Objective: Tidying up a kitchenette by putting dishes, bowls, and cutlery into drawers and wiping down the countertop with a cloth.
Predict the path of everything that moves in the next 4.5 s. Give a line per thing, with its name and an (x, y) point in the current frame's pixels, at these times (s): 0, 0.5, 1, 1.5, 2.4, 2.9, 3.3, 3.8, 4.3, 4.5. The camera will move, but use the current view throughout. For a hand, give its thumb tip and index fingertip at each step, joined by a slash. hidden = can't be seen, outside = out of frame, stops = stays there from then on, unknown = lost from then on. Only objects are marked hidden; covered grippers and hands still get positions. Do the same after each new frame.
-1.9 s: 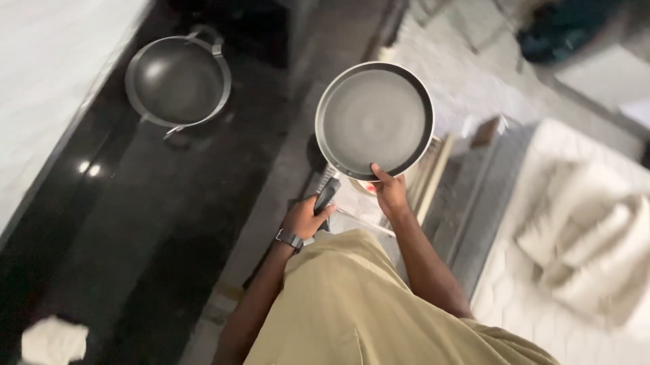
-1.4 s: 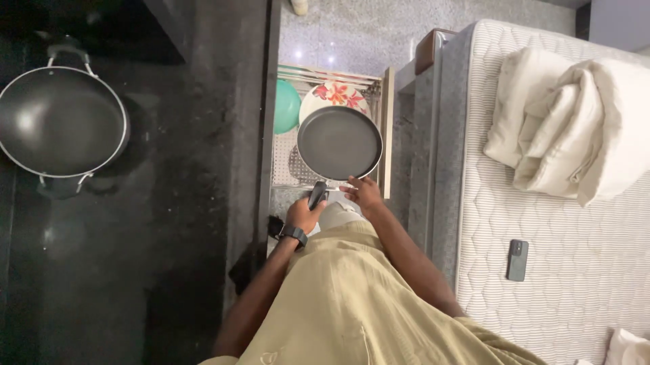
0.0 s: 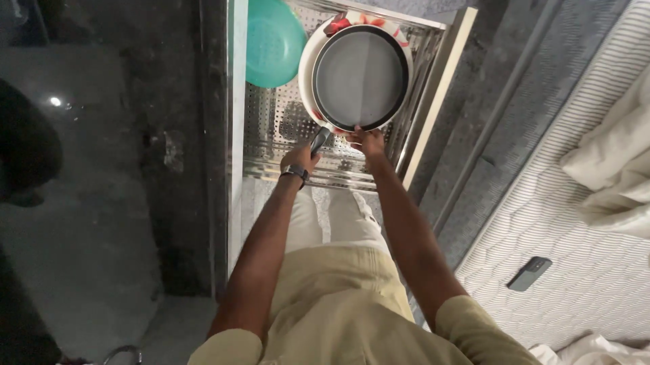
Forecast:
left hand: (320, 155)/(311, 146) (323, 151)/(315, 143) (325, 153)/(319, 145) (322, 145)/(317, 126) (293, 98)/(287, 83) (294, 97)/(291, 96) (330, 148)/(323, 143) (250, 279)/(234, 266) (129, 305)/(111, 295) (119, 311)/(106, 297)
right hand: (356, 126)/(356, 126) (367, 123)/(362, 127) (365, 119)/(361, 121) (369, 118)/(363, 127) (379, 104)/(374, 119) (365, 130)/(380, 124) (362, 183)/(366, 176) (256, 198)/(256, 186) (50, 314)/(31, 309) (30, 306)/(9, 297)

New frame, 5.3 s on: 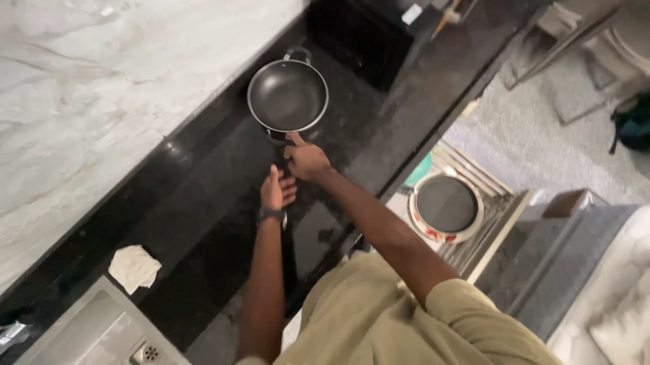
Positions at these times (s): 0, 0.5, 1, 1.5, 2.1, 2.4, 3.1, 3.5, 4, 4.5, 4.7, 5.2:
two-handled black wok: (287, 96) (285, 146) (293, 163) (405, 183) (432, 228) (420, 212) (406, 202) (412, 203) (412, 203) (412, 203) (412, 203) hidden
steel wire basket drawer: (447, 208) (447, 208) (447, 208) (447, 208) (447, 208) (447, 208) (447, 208) (447, 208) (444, 207) (443, 212) (436, 204) (418, 190)
left hand: (278, 165)/(286, 173) (280, 192)/(283, 192) (265, 196)/(264, 192) (351, 198)/(352, 192) (396, 213)/(387, 203) (402, 218)/(381, 197) (402, 208)/(384, 192) (423, 241)/(416, 234) (484, 301)/(479, 288) (466, 299)/(463, 298) (450, 285)/(447, 285) (409, 259)/(402, 250)
right hand: (292, 164)/(288, 158) (304, 186)/(300, 180) (339, 132)/(345, 123) (471, 171)/(465, 178) (471, 241)/(466, 244) (447, 234)/(447, 231) (413, 253)/(410, 240) (469, 254)/(468, 253) (495, 283)/(490, 282) (491, 268)/(483, 269) (481, 254)/(468, 255) (427, 220)/(420, 223)

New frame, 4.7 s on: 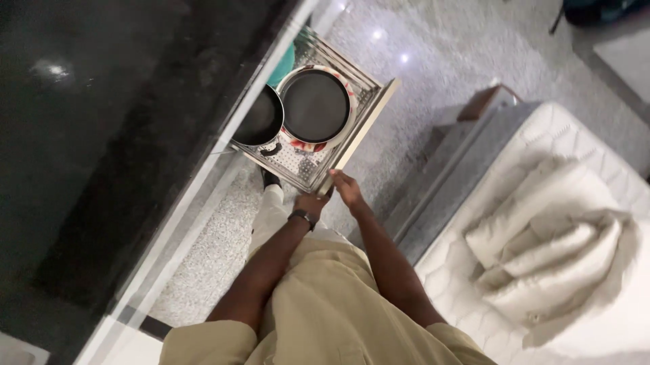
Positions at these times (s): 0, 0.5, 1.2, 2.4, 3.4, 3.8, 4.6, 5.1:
steel wire basket drawer: (307, 114) (288, 98) (304, 99) hidden hidden hidden hidden hidden
white cloth: outside outside outside outside outside outside (122, 136) (181, 17)
left hand: (322, 201)/(322, 200) (269, 182)/(263, 173) (279, 132)/(278, 138) (238, 143)/(251, 120) (225, 262)/(232, 261) outside (106, 161)/(83, 146) (197, 135)/(180, 115)
right hand: (333, 171)/(326, 172) (284, 136)/(286, 139) (334, 68)/(342, 88) (308, 66)/(294, 46) (244, 145)/(233, 143) (118, 225)/(99, 215) (95, 131)/(94, 117) (176, 36)/(167, 2)

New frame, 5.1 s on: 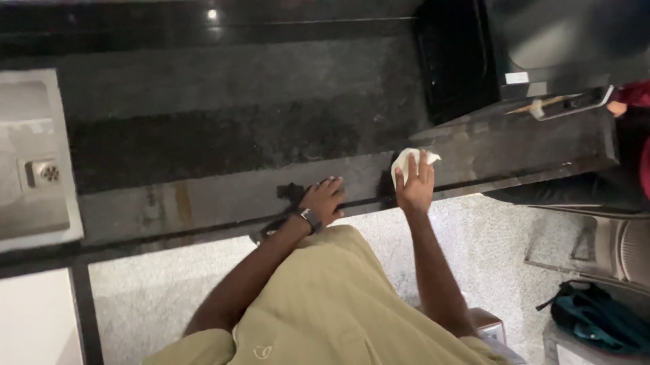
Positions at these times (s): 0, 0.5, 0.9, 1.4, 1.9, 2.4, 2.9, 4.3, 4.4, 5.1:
white cloth: (412, 166) (370, 159) (208, 190) (315, 190) (334, 200) (163, 234) (44, 253) (330, 148) (354, 130) (234, 166)
left hand: (342, 212)/(343, 191) (254, 220)/(232, 196) (233, 219)/(208, 197) (327, 210)/(325, 186) (339, 208)/(338, 202) (193, 242)/(197, 231) (67, 265)/(65, 255) (247, 197)/(221, 170) (247, 198)/(220, 170) (243, 188)/(211, 170)
right hand: (398, 169)/(412, 153) (362, 174)/(368, 149) (220, 216)/(199, 192) (322, 217)/(316, 194) (346, 218)/(342, 202) (189, 245)/(187, 238) (79, 265)/(66, 255) (326, 152)/(332, 128) (348, 130)/(360, 106) (230, 179)/(222, 152)

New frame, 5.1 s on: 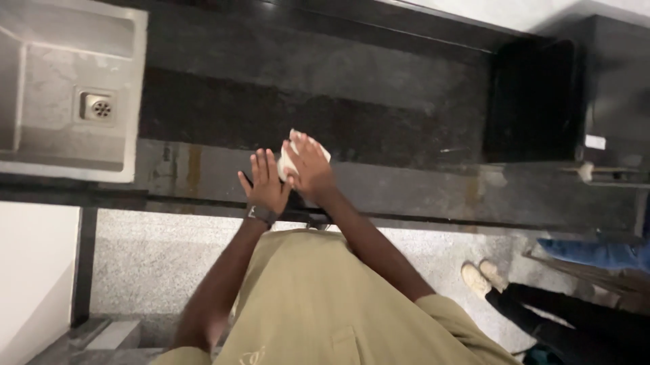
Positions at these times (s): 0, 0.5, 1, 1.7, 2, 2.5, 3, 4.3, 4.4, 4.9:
white cloth: (302, 157) (387, 179) (395, 145) (260, 154) (310, 155) (382, 159) (348, 105) (403, 98) (384, 85) (225, 88)
left hand: (293, 178)/(267, 152) (391, 205)/(392, 172) (402, 172)/(408, 148) (276, 168)/(264, 142) (311, 174)/(316, 149) (372, 187)/(378, 159) (342, 128)/(343, 102) (394, 120)/(396, 96) (376, 111)/(378, 86) (238, 118)/(216, 90)
right hand: (287, 166)/(288, 138) (369, 192)/(384, 166) (401, 173)/(412, 152) (281, 169)/(273, 144) (325, 178)/(324, 152) (388, 178)/(400, 158) (336, 122)/(346, 101) (399, 112)/(404, 95) (379, 100)/(382, 81) (226, 111)/(219, 86)

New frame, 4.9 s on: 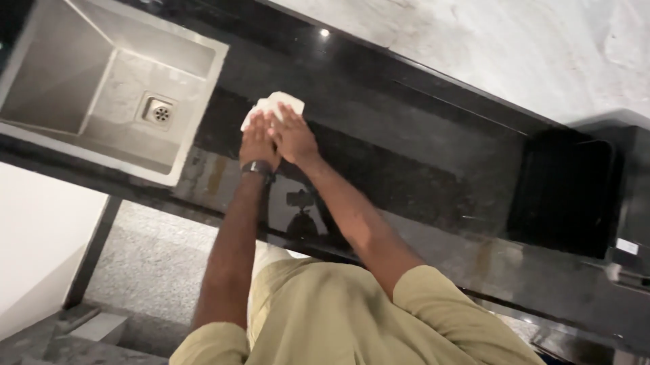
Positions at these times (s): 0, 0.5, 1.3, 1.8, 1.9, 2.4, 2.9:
white cloth: (274, 112) (344, 174) (406, 128) (279, 63) (256, 58) (286, 54) (446, 164)
left hand: (278, 140)/(266, 112) (333, 213)/(334, 177) (389, 152)/(399, 127) (274, 94)/(271, 63) (251, 91)/(249, 62) (287, 84)/(285, 62) (421, 187)/(432, 166)
right hand: (271, 132)/(270, 110) (341, 199)/(346, 179) (397, 137)/(410, 120) (274, 77)/(276, 54) (250, 74)/(251, 52) (285, 73)/(282, 47) (432, 176)/(448, 161)

